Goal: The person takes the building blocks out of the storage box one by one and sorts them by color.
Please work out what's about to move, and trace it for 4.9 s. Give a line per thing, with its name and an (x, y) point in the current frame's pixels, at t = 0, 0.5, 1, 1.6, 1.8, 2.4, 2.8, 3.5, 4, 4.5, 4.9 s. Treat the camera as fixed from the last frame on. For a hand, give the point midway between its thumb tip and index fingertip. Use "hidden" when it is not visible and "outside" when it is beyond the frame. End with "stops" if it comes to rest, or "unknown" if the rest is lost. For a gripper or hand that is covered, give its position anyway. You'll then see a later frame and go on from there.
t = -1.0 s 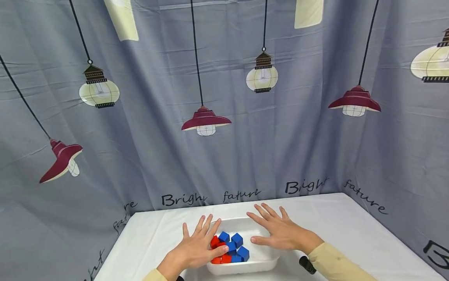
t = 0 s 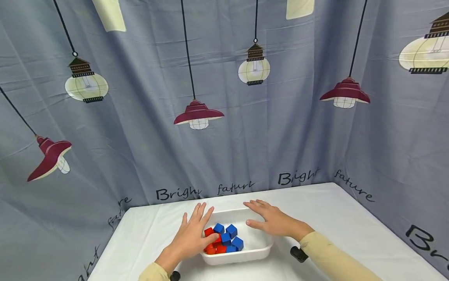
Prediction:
left hand: (220, 220) (210, 218) (210, 223) stops
right hand: (251, 213) (254, 201) (251, 200) (238, 203) (237, 204) (234, 211) (234, 217) (232, 222) (233, 226) (237, 228) (236, 229)

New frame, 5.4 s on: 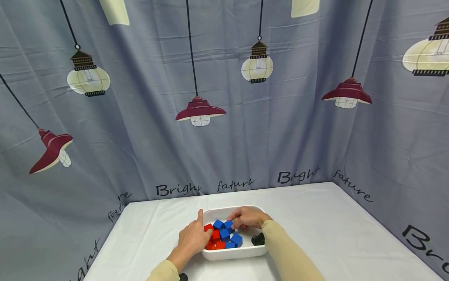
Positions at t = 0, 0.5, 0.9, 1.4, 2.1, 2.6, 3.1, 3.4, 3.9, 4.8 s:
blue cube block: (229, 226) (229, 226) (230, 221) (234, 213) (251, 202) (262, 200) (271, 205) (272, 209) stops
right hand: (236, 226) (235, 225) (236, 221) (239, 212) (257, 200) (268, 197) (277, 203) (279, 207) stops

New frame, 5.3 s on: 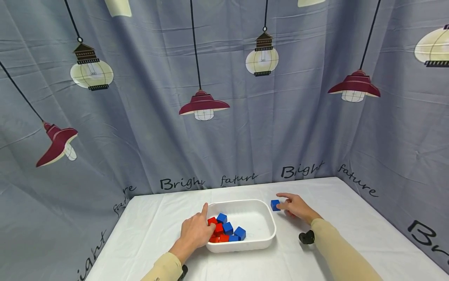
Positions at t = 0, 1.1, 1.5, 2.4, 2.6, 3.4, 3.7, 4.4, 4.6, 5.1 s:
right hand: (282, 200) (261, 201) (254, 205) (241, 214) (241, 217) (243, 229) (243, 230) stops

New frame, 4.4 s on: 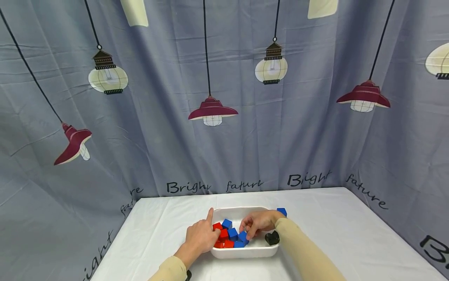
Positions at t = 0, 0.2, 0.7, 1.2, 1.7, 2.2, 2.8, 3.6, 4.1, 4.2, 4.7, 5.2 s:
blue cube block: (243, 237) (243, 237) (243, 237) (242, 237) (242, 234) (239, 227) (242, 218) (256, 206) (265, 199) (267, 198) (274, 196) (283, 196)
right hand: (250, 237) (250, 236) (251, 237) (250, 235) (249, 232) (246, 225) (248, 216) (262, 204) (272, 197) (274, 196) (282, 194) (291, 196)

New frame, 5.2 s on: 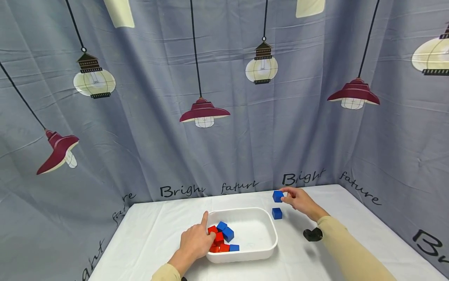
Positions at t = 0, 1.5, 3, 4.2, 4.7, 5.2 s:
blue cube block: (278, 196) (286, 211) stops
right hand: (286, 195) (294, 210) (288, 205) (246, 208) (240, 215) (236, 217)

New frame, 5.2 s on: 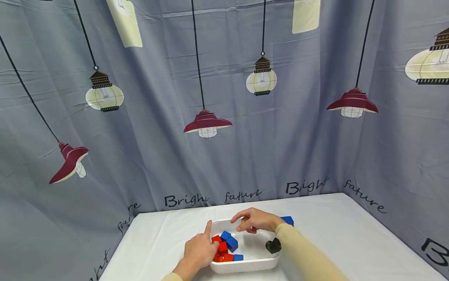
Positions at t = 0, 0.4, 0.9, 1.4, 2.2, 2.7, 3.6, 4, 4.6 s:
right hand: (239, 225) (239, 228) (237, 230) (237, 233) (239, 239) stops

